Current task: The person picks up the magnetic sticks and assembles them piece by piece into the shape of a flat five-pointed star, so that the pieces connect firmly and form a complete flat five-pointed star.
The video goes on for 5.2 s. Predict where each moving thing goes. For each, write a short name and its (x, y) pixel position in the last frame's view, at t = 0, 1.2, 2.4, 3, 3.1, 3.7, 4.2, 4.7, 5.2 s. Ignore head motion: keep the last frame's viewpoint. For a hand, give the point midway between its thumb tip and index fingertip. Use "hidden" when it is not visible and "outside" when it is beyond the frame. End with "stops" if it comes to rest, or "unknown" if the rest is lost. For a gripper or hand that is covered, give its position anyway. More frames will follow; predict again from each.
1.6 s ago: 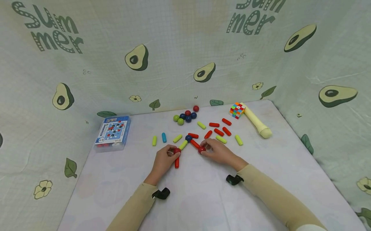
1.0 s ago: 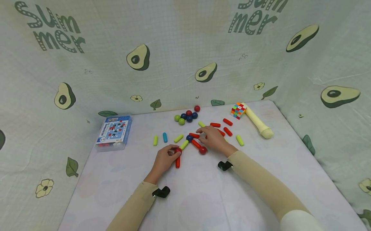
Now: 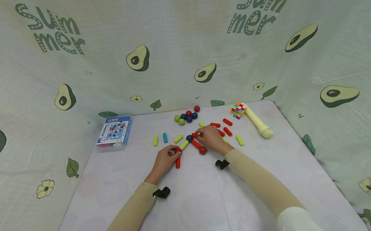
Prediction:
red magnetic stick: (197, 135) (208, 148) (207, 157) (207, 158) (206, 158) (206, 158) (203, 155) stops
right hand: (197, 137) (209, 150) (208, 159) (201, 153) (201, 153) (201, 148) (203, 146) stops

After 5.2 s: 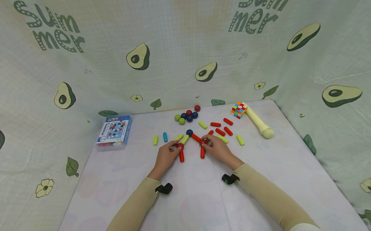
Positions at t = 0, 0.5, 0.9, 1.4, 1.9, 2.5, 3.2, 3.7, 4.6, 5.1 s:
green magnetic ball: (182, 121) (182, 121) (182, 121) (182, 120) (182, 122) (181, 127) (189, 140) (194, 153) (197, 161) (198, 161)
left hand: (180, 146) (176, 132) (179, 125) (183, 121) (183, 123) (182, 127) (190, 142) (196, 156) (199, 162) (200, 163)

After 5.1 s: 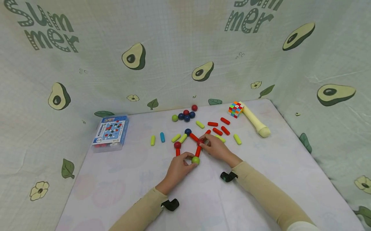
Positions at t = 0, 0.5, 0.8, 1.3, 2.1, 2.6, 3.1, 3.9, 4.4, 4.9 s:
left hand: (197, 163) (194, 160) (185, 152) (178, 147) stops
right hand: (201, 144) (201, 144) (201, 144) (201, 144) (203, 139) (201, 120) (197, 115) stops

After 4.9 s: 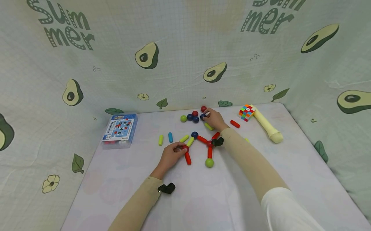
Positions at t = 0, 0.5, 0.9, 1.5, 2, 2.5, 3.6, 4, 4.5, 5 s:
dark blue magnetic ball: (203, 117) (207, 119) (206, 124) (200, 148) (197, 159) (195, 167) (191, 168) stops
right hand: (205, 116) (208, 119) (208, 125) (201, 149) (198, 161) (195, 169) (203, 155) (210, 146) (211, 145) (214, 144)

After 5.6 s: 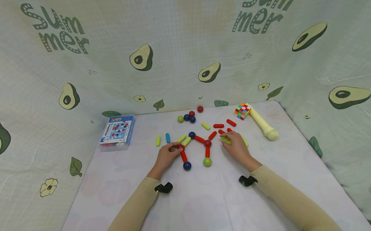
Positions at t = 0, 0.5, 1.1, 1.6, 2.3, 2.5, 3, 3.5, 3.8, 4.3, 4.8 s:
lime green magnetic stick: (225, 141) (225, 141) (223, 143) (217, 145) (199, 159) (197, 161) (197, 164) (198, 164) (198, 164) (197, 164) (196, 166)
right hand: (223, 141) (227, 143) (225, 145) (219, 148) (201, 162) (199, 163) (199, 166) (199, 166) (199, 166) (206, 151) (209, 146)

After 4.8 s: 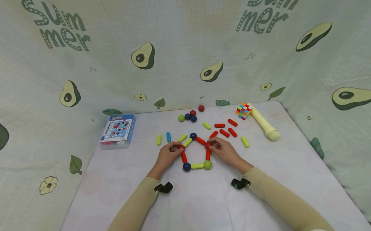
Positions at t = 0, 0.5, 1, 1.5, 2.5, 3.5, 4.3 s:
left hand: (183, 148) (181, 150) (180, 150) (180, 151) (180, 149) (202, 163) (207, 169)
right hand: (210, 146) (208, 147) (207, 147) (207, 148) (215, 148) (242, 143) (243, 146)

